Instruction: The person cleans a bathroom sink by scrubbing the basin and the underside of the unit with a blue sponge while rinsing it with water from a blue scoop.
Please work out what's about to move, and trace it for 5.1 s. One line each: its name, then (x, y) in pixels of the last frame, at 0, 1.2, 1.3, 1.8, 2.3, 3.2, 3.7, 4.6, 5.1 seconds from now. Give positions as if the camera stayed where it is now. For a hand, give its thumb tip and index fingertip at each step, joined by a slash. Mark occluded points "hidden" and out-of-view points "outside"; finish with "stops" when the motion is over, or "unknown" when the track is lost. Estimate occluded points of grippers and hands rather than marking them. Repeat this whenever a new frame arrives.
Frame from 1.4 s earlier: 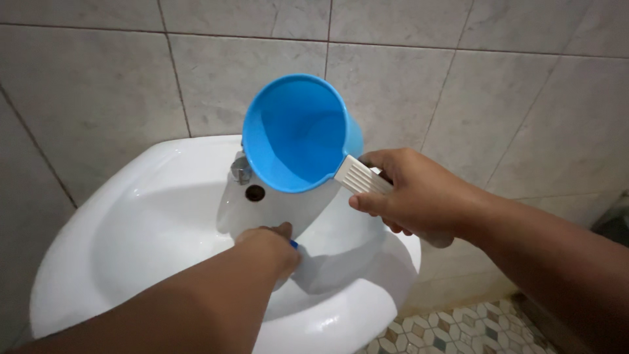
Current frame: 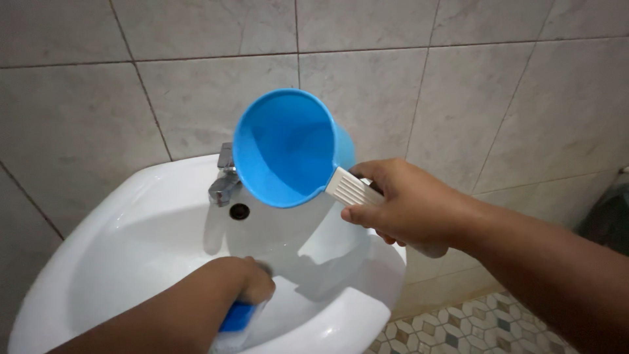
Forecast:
light blue water scoop with white handle: (293, 150) (284, 148) (285, 148) (277, 149) (307, 152) (303, 90) (346, 107) (541, 92) (627, 98)
dark blue rectangular scrub brush (sponge): (238, 317) (249, 319) (251, 318) (242, 310) (200, 307) (241, 290) (283, 276) (448, 213) (498, 196)
left hand: (264, 292)/(259, 256) (282, 289)/(271, 250) (281, 284)/(269, 246) (277, 280)/(264, 245) (236, 266)/(219, 239) (278, 281)/(253, 255) (338, 272)/(312, 272) (499, 189)/(456, 158) (546, 174)/(505, 152)
right hand: (338, 215)/(348, 202) (330, 215)/(340, 195) (329, 215)/(340, 198) (323, 213)/(332, 196) (354, 215)/(355, 180) (361, 195)/(359, 139) (385, 203)/(396, 160) (565, 183)/(574, 148) outside

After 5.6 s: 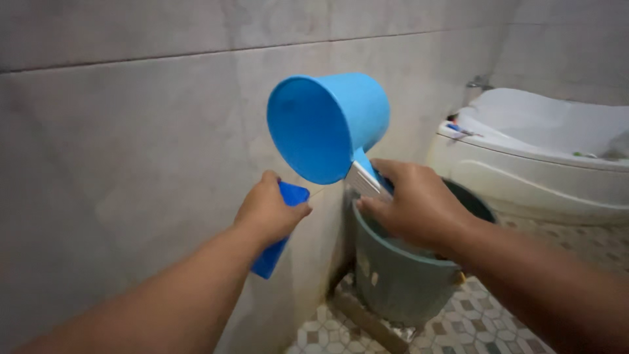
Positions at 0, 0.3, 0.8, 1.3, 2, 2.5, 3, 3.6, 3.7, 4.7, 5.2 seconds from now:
light blue water scoop with white handle: (329, 129) (367, 115) (376, 154) (407, 168) (393, 254) (383, 210) (316, 239) hidden hidden hidden hidden
dark blue rectangular scrub brush (sponge): (279, 232) (326, 201) (348, 204) (379, 200) (379, 220) (359, 198) (268, 332) outside hidden hidden hidden
left hand: (309, 205)/(275, 177) (350, 182)/(326, 163) (365, 192)/(346, 179) (389, 195)/(368, 184) (390, 214)/(367, 204) (368, 200)/(348, 188) (264, 286)/(232, 302) outside unknown
right hand: (358, 200)/(371, 166) (388, 171)/(396, 151) (396, 190)/(400, 173) (424, 209)/(426, 196) (411, 271)/(417, 277) (415, 229)/(408, 233) (366, 249)/(367, 249) outside unknown

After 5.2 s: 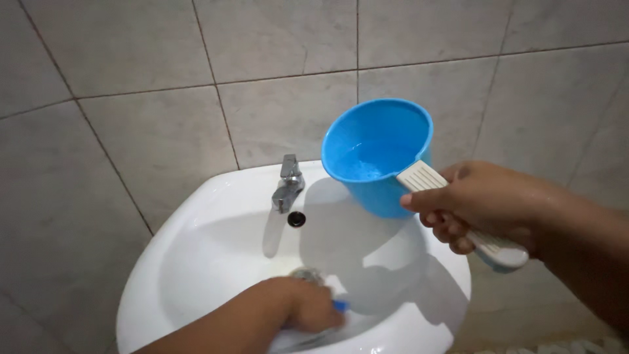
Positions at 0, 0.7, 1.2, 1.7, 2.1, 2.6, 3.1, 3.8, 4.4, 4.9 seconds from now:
light blue water scoop with white handle: (380, 155) (396, 148) (403, 150) (395, 152) (387, 152) (388, 153) (391, 147) (391, 147) (388, 144) (351, 145)
dark blue rectangular scrub brush (sponge): (332, 308) (284, 298) (248, 312) (255, 311) (346, 282) (233, 260) (296, 225) (289, 240) (168, 265) (293, 288)
left hand: (344, 317)/(324, 306) (313, 309)/(290, 300) (269, 327)/(250, 319) (261, 319)/(248, 298) (376, 281)/(356, 230) (256, 283)/(289, 256) (315, 250)/(347, 227) (320, 265)/(343, 240) (201, 304)/(223, 269) (298, 308)/(281, 282)
right hand: (403, 200)/(429, 215) (420, 193)/(447, 209) (430, 196)/(458, 213) (425, 199)/(454, 216) (419, 197)/(445, 213) (422, 194)/(448, 210) (414, 198)/(434, 212) (421, 197)/(441, 213) (419, 201)/(439, 214) (380, 203)/(404, 218)

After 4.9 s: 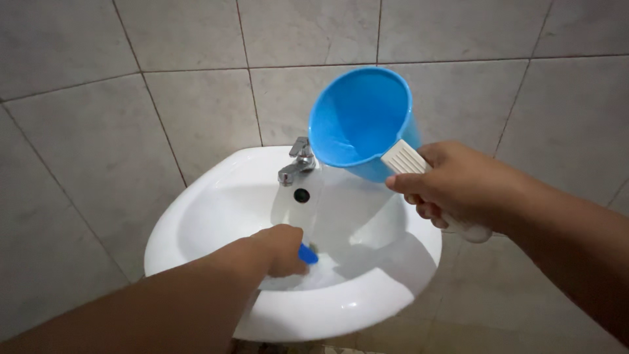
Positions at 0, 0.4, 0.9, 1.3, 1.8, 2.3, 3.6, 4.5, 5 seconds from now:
light blue water scoop with white handle: (364, 124) (373, 128) (441, 118) (428, 127) (426, 124) (424, 102) (420, 99) (454, 116) (458, 117)
dark blue rectangular scrub brush (sponge): (303, 256) (335, 248) (351, 222) (309, 240) (279, 236) (262, 217) (318, 268) (340, 252) (353, 169)
left hand: (304, 273)/(293, 249) (353, 258)/(332, 235) (379, 223)/(357, 203) (335, 238)/(317, 221) (299, 237)/(284, 217) (281, 218)/(269, 203) (346, 267)/(336, 242) (381, 230)/(354, 213) (367, 168)/(355, 146)
right hand: (385, 180)/(406, 197) (406, 191)/(429, 208) (451, 178)/(472, 185) (425, 178)/(440, 187) (409, 180)/(434, 181) (404, 161)/(431, 161) (415, 172)/(448, 154) (445, 183)/(473, 172) (459, 181)/(476, 172)

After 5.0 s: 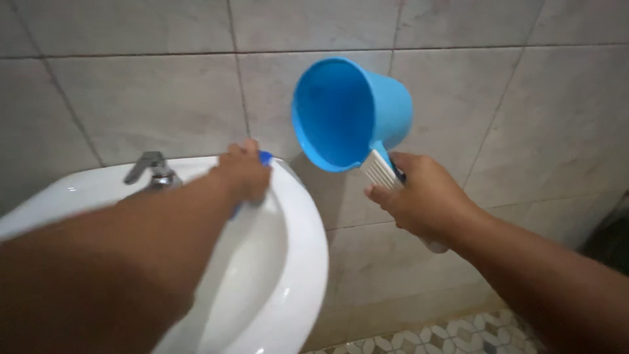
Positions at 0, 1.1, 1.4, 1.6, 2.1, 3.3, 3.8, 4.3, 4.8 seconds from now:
light blue water scoop with white handle: (352, 115) (330, 106) (314, 109) (301, 111) (305, 130) (321, 138) (471, 131) outside outside
dark blue rectangular scrub brush (sponge): (252, 179) (179, 256) outside (186, 323) (107, 275) (39, 239) (278, 237) (473, 186) (520, 176)
left hand: (267, 175)/(250, 151) (181, 267)/(172, 242) (117, 322)/(111, 288) (194, 331)/(193, 293) (151, 301)/(164, 268) (112, 281)/(124, 235) (305, 192)/(279, 168) (521, 152)/(481, 135) (561, 150)/(527, 134)
right hand: (361, 190)/(377, 174) (347, 188)/(367, 183) (332, 192)/(353, 187) (319, 196)/(342, 194) (313, 212)/(336, 213) (336, 218)/(356, 216) (472, 212)/(479, 212) outside outside

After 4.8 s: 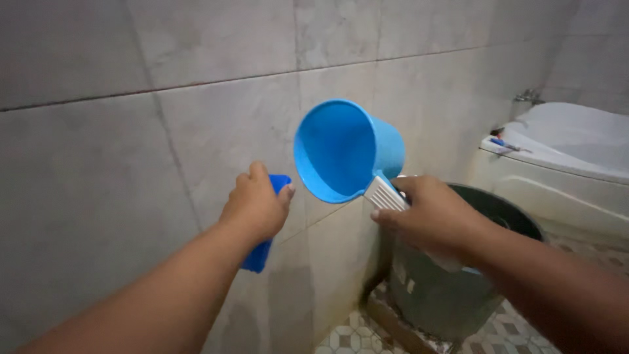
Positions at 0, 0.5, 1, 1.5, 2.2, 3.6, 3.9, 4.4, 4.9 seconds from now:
light blue water scoop with white handle: (348, 152) (409, 201) (411, 248) (388, 212) hidden hidden hidden hidden hidden
dark blue rectangular scrub brush (sponge): (265, 224) (304, 205) (304, 225) (243, 272) outside hidden outside outside outside
left hand: (291, 188)/(262, 176) (324, 179)/(300, 169) (317, 199)/(295, 195) (238, 234)/(183, 237) outside unknown
right hand: (371, 214)/(384, 208) (418, 213)/(421, 218) (406, 237)/(412, 245) (267, 245)/(249, 218) outside unknown

